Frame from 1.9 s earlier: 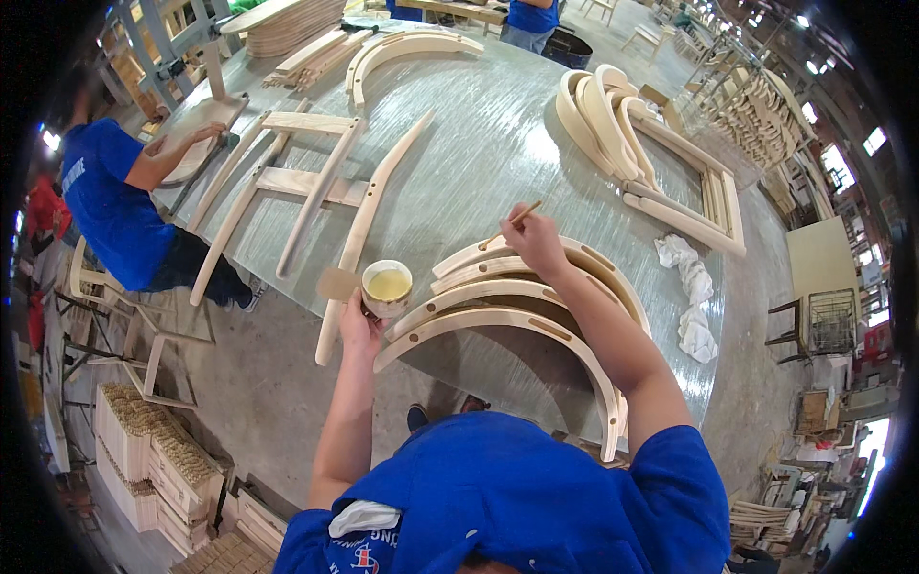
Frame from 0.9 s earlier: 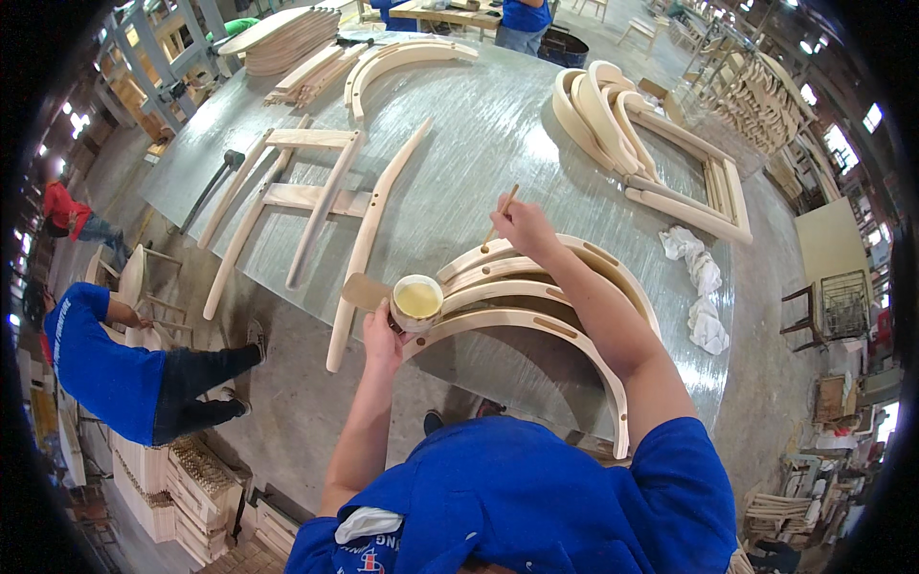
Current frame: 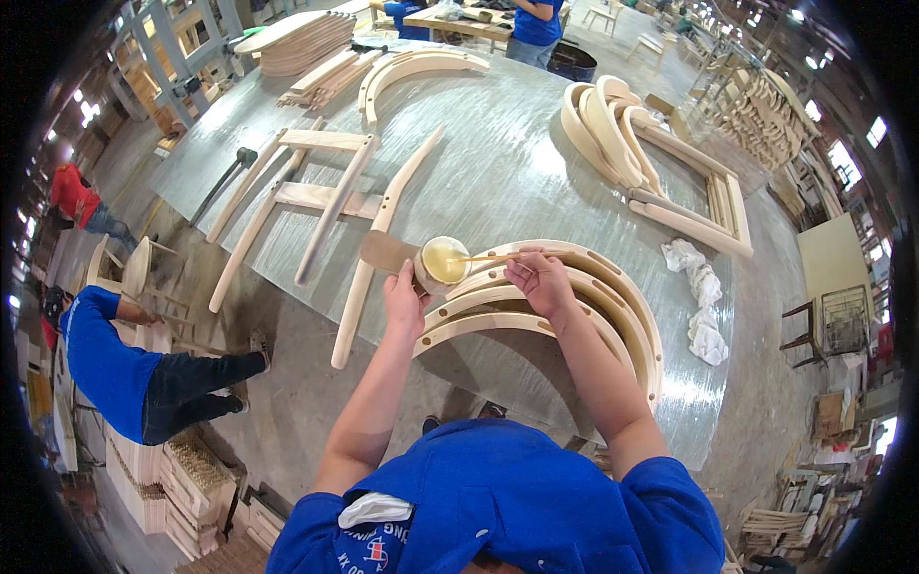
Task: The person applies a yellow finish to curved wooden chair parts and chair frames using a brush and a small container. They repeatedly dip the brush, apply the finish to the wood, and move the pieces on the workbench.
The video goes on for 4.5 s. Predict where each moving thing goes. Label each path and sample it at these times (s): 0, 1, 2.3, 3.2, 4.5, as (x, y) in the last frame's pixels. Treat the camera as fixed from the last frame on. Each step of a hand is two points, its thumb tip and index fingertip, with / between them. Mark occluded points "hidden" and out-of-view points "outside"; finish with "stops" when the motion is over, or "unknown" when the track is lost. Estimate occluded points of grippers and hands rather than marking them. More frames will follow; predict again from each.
small cup of yellow finish with cardboard tab: (441, 264) (404, 294) (423, 296) (427, 292) (381, 326)
thin wooden brush: (495, 257) (517, 246) (516, 237) (462, 283) (455, 290)
left hand: (406, 261)/(414, 264) (374, 294)/(382, 296) (392, 293)/(402, 294) (390, 289)/(403, 286) (350, 329)/(358, 327)
right hand: (524, 249)/(522, 249) (512, 244)/(521, 247) (507, 239)/(516, 243) (493, 279)/(490, 284) (448, 293)/(458, 292)

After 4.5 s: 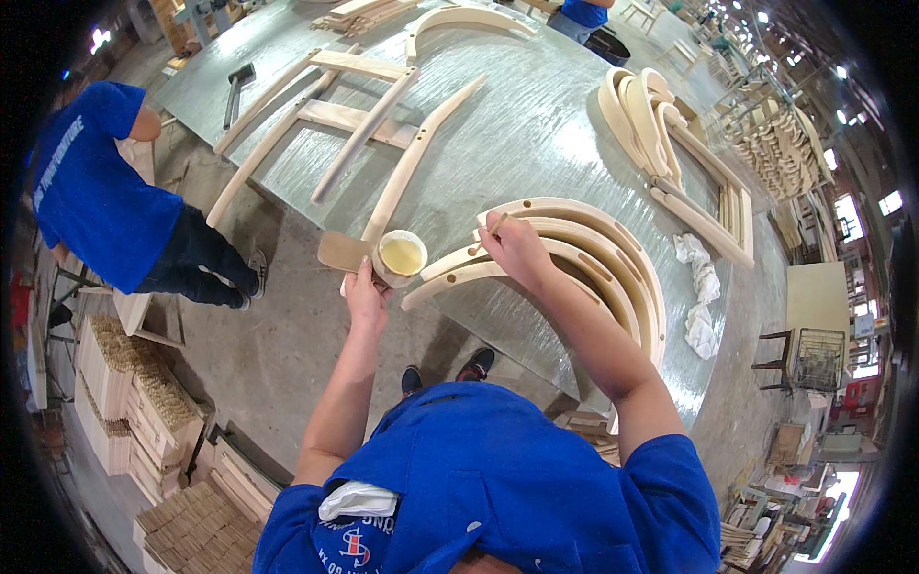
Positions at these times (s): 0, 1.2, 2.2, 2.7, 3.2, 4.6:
small cup of yellow finish with cardboard tab: (398, 258) (417, 261) (372, 278) (370, 279) (374, 276) (394, 263)
thin wooden brush: (492, 230) (468, 263) (478, 269) (470, 262) (570, 216) (571, 168)
left hand: (365, 257)/(372, 257) (380, 251)/(392, 250) (337, 275)/(347, 274) (338, 277)/(346, 271) (342, 273)/(350, 271) (365, 260)/(371, 260)
right hand: (485, 232)/(494, 232) (500, 260)/(495, 267) (469, 267)/(481, 270) (462, 264)/(476, 265) (562, 213)/(570, 221) (562, 183)/(565, 183)

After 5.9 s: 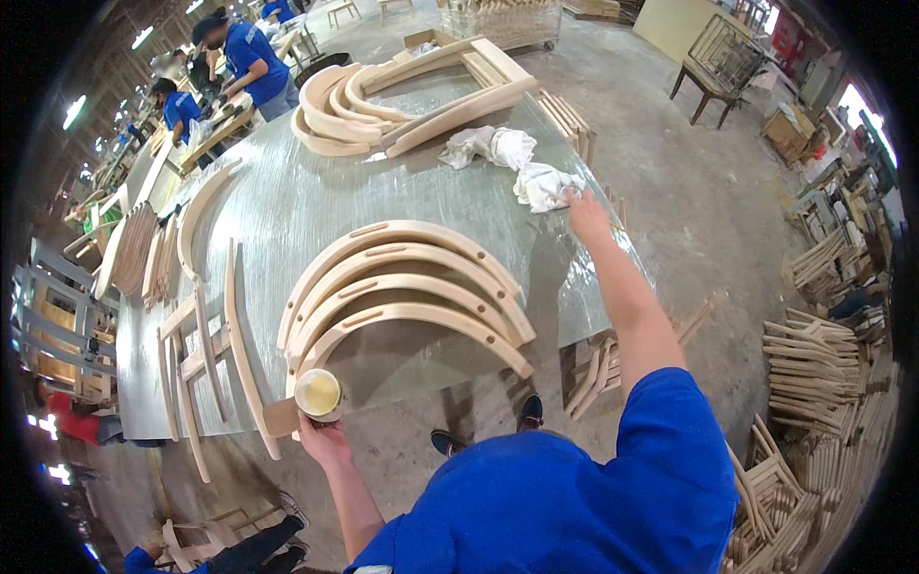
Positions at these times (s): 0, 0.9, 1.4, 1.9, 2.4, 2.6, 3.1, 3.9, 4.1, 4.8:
small cup of yellow finish with cardboard tab: (317, 395) (477, 328) (472, 345) (448, 353) (442, 356) (428, 381) (424, 392) (448, 365) (458, 351) (455, 330)
thin wooden brush: hidden (592, 256) (514, 299) (502, 315) (527, 288) (509, 307) (485, 314) (493, 304) (503, 294) (517, 283)
left hand: (299, 410)/(305, 399) (441, 337)/(441, 324) (438, 357)/(438, 343) (417, 369)/(423, 357) (411, 372)/(419, 366) (401, 397)/(409, 389) (400, 410)/(402, 402) (417, 381)/(419, 368) (425, 365)/(427, 350) (424, 342)/(426, 333)
right hand: (575, 208)/(571, 192) (597, 228)/(571, 244) (503, 305)/(507, 306) (511, 303)/(514, 304) (521, 278)/(527, 281) (502, 311)/(512, 302) (480, 326)/(490, 318) (481, 313)/(493, 306) (489, 295)/(497, 297) (521, 268)/(525, 275)

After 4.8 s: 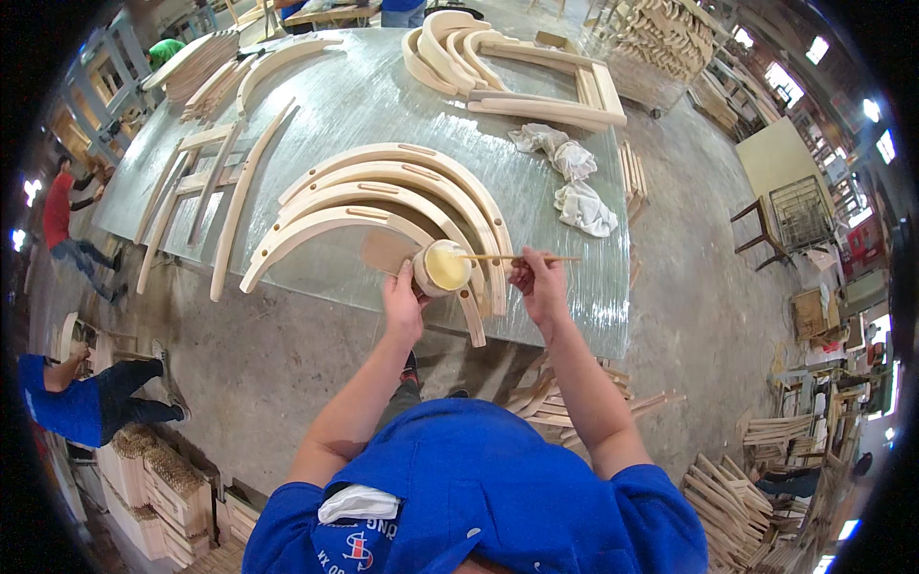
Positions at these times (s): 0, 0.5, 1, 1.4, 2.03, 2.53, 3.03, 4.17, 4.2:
small cup of yellow finish with cardboard tab: (441, 268) (407, 280) (388, 297) (378, 277) (443, 260) (473, 249) (410, 261) (441, 253) (448, 252)
thin wooden brush: (517, 258) (504, 238) (480, 235) (489, 234) (516, 238) (527, 255) (541, 243) (513, 211) (514, 213)
left hand: (409, 261)/(414, 257) (375, 278)/(383, 277) (357, 298)/(364, 297) (350, 276)/(352, 275) (408, 250)/(411, 241) (438, 237)/(440, 230) (379, 259)/(381, 260) (407, 247)/(411, 239) (413, 245)/(416, 235)
right hand: (528, 247)/(528, 256) (499, 237)/(507, 238) (473, 240)/(484, 240) (479, 240)/(486, 239) (515, 229)/(516, 240) (537, 250)/(536, 255) (536, 239)/(544, 245) (508, 205)/(515, 217) (506, 207)/(513, 218)

